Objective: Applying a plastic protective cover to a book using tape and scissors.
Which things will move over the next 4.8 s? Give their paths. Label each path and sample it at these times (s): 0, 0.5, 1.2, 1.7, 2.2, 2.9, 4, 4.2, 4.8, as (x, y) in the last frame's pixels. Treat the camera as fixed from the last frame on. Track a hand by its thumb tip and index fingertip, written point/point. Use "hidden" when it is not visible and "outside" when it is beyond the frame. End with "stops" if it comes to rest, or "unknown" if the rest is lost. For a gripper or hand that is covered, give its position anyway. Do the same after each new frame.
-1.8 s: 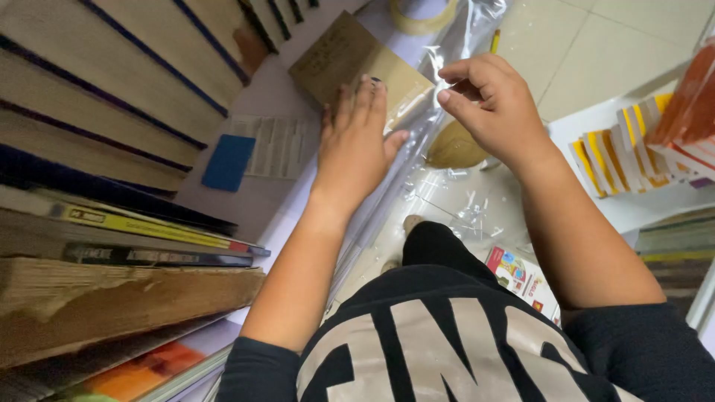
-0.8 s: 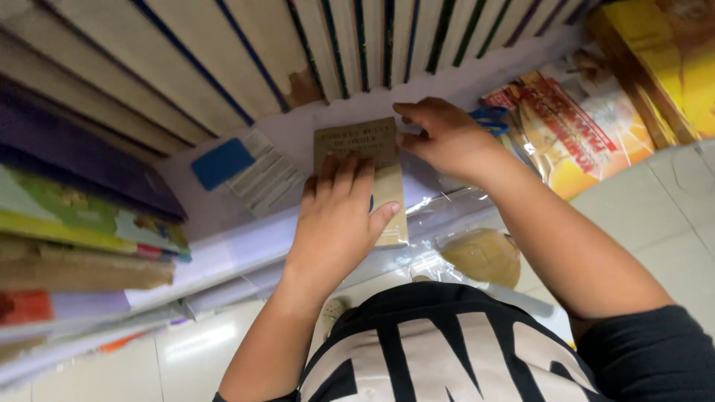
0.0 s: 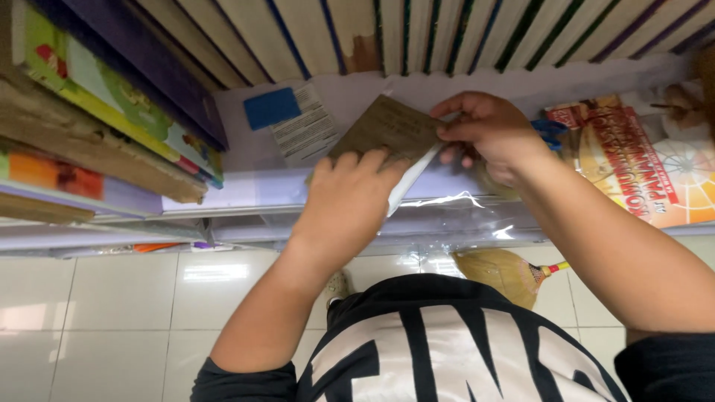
left hand: (379, 196)/(402, 159) (354, 172)/(361, 157) (357, 226)/(357, 179) (338, 240)/(330, 179) (358, 216)/(360, 184) (383, 181)/(396, 145) (380, 184)/(375, 165) (402, 214)/(380, 172) (394, 213)/(382, 204)
right hand: (443, 130)/(436, 116) (440, 126)/(432, 109) (451, 140)/(448, 124) (444, 160)/(434, 149) (424, 161)/(429, 127) (412, 210)/(410, 182) (416, 186)/(415, 184) (415, 188)/(423, 189) (428, 206)/(424, 198)

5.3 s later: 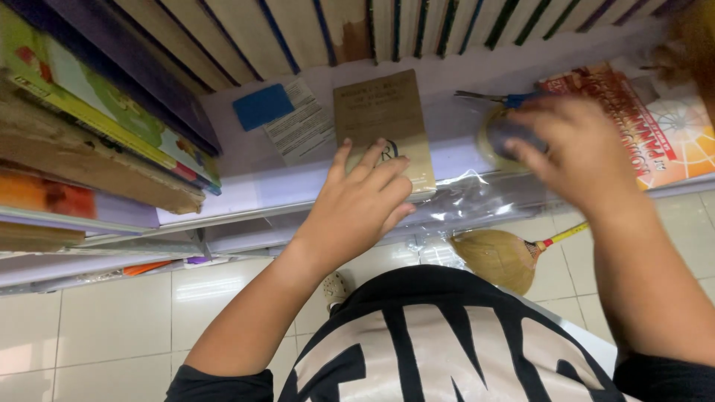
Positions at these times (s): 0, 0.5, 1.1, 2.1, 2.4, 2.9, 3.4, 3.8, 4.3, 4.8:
roll of clear tape: (513, 135) (520, 135) (526, 125) (489, 143) (488, 137) (494, 143) (496, 147) (486, 151) (486, 159) (493, 161)
blue-handled scissors: (512, 100) (562, 101) (613, 111) stops
left hand: (410, 207)/(399, 194) (474, 162)/(484, 161) (481, 176)/(487, 158) (481, 203)/(478, 103) (487, 200)/(474, 81) (496, 199)/(470, 99) (488, 189)/(498, 122) (492, 197)/(476, 114) (488, 197)/(484, 119) (496, 198)/(487, 122)
right hand: (511, 147)/(512, 121) (552, 112)/(557, 98) (607, 118)/(561, 117) (531, 188)/(515, 134) (510, 172)/(493, 161) (508, 192)/(484, 171) (502, 181)/(483, 163) (502, 197)/(477, 164) (503, 196)/(478, 164) (511, 191)/(491, 164)

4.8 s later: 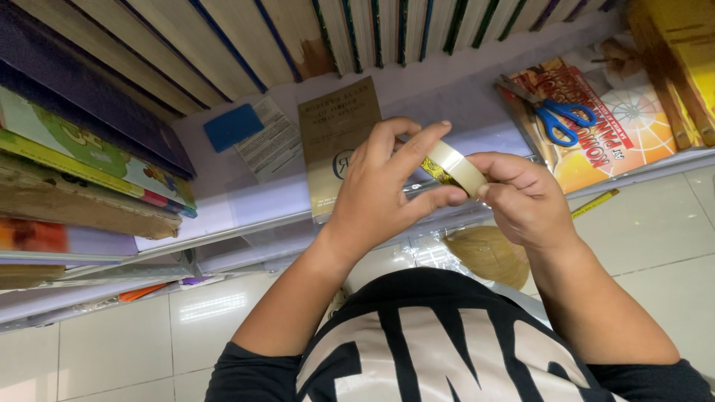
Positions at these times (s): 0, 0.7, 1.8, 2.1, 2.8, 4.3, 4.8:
roll of clear tape: (451, 168) (440, 154) (443, 158) (473, 147) (476, 150) stops
left hand: (462, 203)/(444, 128) (458, 205)/(438, 184) (470, 210)/(451, 203) (468, 207)/(452, 187) (453, 171)/(448, 162) (461, 176)/(459, 153) (461, 176)/(455, 155)
right hand: (484, 191)/(461, 166) (482, 147)/(484, 134) (469, 176)/(481, 188) (472, 173)/(488, 155) (461, 190)/(473, 164) (464, 192)/(474, 162) (467, 195)/(475, 164)

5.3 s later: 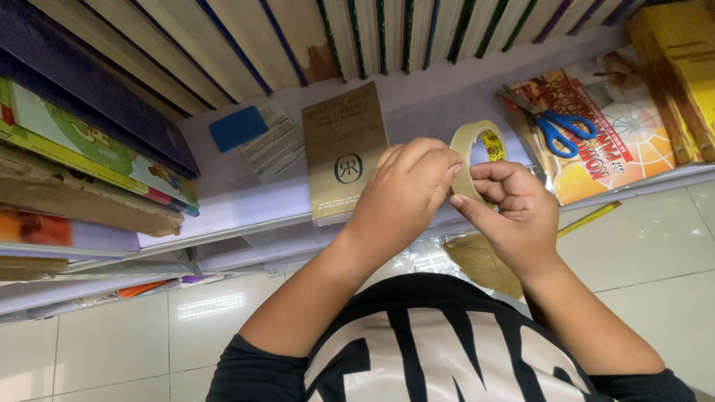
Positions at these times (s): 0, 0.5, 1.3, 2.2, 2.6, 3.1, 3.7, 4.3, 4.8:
roll of clear tape: (479, 162) (482, 161) (488, 161) (486, 161) (463, 168) (475, 147) (461, 133) (444, 140) (440, 146)
blue-handled scissors: (551, 124) (551, 124) (551, 124) (551, 124) (551, 124) (551, 124) (542, 108) (549, 112) (571, 61)
left hand: (454, 176)/(456, 164) (453, 173)/(444, 162) (447, 176)/(441, 168) (452, 176)/(452, 168) (427, 153)/(424, 149) (415, 114)/(410, 111) (420, 79)/(424, 74) (427, 78)/(421, 82) (439, 85)/(427, 81)
right hand: (462, 203)/(472, 173) (460, 207)/(466, 174) (455, 203)/(469, 177) (462, 203)/(475, 172) (465, 223)/(462, 179) (445, 170)/(476, 149) (552, 137)/(562, 113) (574, 131)/(580, 98) (627, 64)/(583, 31)

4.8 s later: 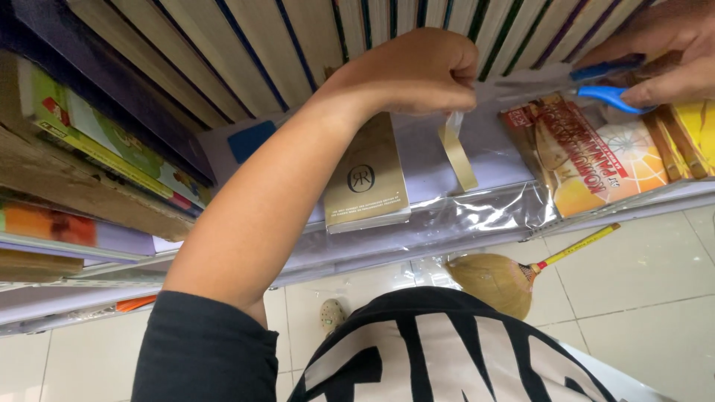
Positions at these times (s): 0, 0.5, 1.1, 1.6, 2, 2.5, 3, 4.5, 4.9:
roll of clear tape: (458, 159) (460, 157) (461, 161) (458, 159) (454, 160) (456, 157) (458, 167) (444, 179) (460, 154)
blue-handled scissors: (581, 87) (542, 100) (542, 102) (540, 106) (536, 121) (531, 120) (519, 122) (556, 146) (524, 111)
left hand: (460, 101)/(449, 97) (469, 105)/(470, 97) (475, 115)/(478, 103) (455, 126)/(490, 83) (452, 121)/(518, 36) (466, 115)/(516, 42) (488, 115)/(529, 50) (449, 155)/(522, 58) (459, 135)/(521, 30)
right hand: (630, 94)/(589, 62) (586, 114)/(540, 81) (588, 110)/(548, 92) (587, 126)/(554, 82) (578, 159)/(553, 99) (567, 157)/(546, 100) (552, 140)/(516, 105) (575, 191)/(568, 124) (524, 144)/(520, 117)

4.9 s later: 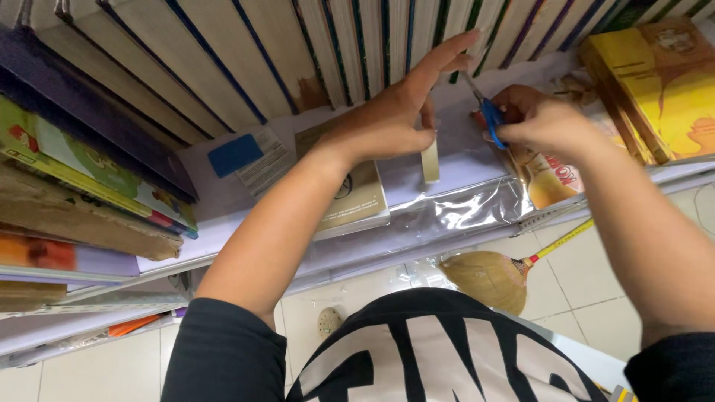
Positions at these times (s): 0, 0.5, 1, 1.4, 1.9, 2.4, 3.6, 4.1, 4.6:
roll of clear tape: (429, 156) (436, 170) (440, 136) (399, 164) (420, 148) (407, 160) (401, 182) (413, 164) (428, 138)
blue-handled scissors: (486, 109) (469, 96) (467, 93) (461, 97) (491, 109) (480, 116) (484, 137) (453, 133) (491, 113)
left hand: (427, 137)/(470, 33) (438, 129)/(459, 40) (383, 86)/(340, 3) (394, 111)/outside (406, 126)/(419, 1) (411, 129)/outside (409, 135)/outside (426, 121)/(441, 16) (414, 94)/outside
right hand: (496, 139)/(490, 113) (452, 137)/(452, 90) (458, 124)/(461, 91) (469, 131)/(460, 92) (526, 131)/(490, 97) (511, 136)/(481, 103) (524, 165)/(482, 122) (494, 161)/(462, 118) (519, 131)/(500, 104)

